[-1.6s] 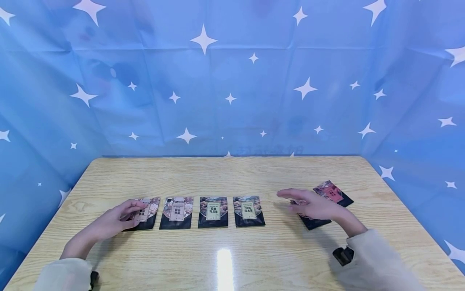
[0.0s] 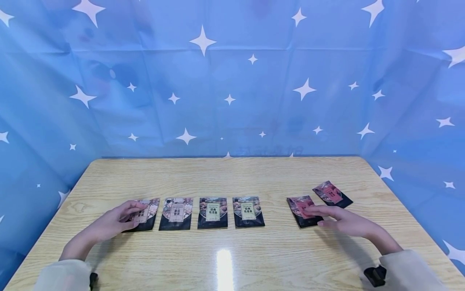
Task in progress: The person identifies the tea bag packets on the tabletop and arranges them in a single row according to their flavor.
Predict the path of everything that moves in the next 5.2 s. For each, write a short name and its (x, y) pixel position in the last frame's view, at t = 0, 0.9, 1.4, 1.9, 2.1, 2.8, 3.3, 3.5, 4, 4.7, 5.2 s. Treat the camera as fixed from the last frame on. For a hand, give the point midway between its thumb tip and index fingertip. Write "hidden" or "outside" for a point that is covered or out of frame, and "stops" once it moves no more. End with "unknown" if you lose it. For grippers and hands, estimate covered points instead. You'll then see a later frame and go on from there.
red-label tea packet: (304, 211) (286, 211) (282, 210) stops
red-label tea packet: (333, 196) (333, 196) (333, 196) (333, 196) (333, 196) (333, 196) (333, 196) (332, 196) (332, 198) (321, 206) (314, 208)
right hand: (318, 216) (297, 218) (292, 218) unknown

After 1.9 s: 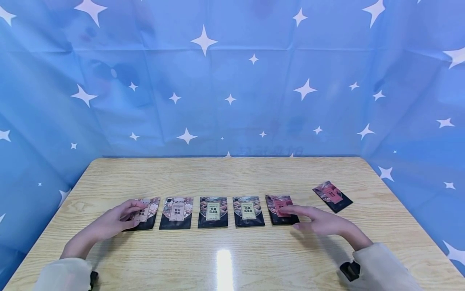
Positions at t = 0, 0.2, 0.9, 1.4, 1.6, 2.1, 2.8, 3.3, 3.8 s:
red-label tea packet: (333, 196) (333, 196) (333, 196) (333, 196) (333, 196) (332, 198) (321, 206) (315, 208) (313, 208)

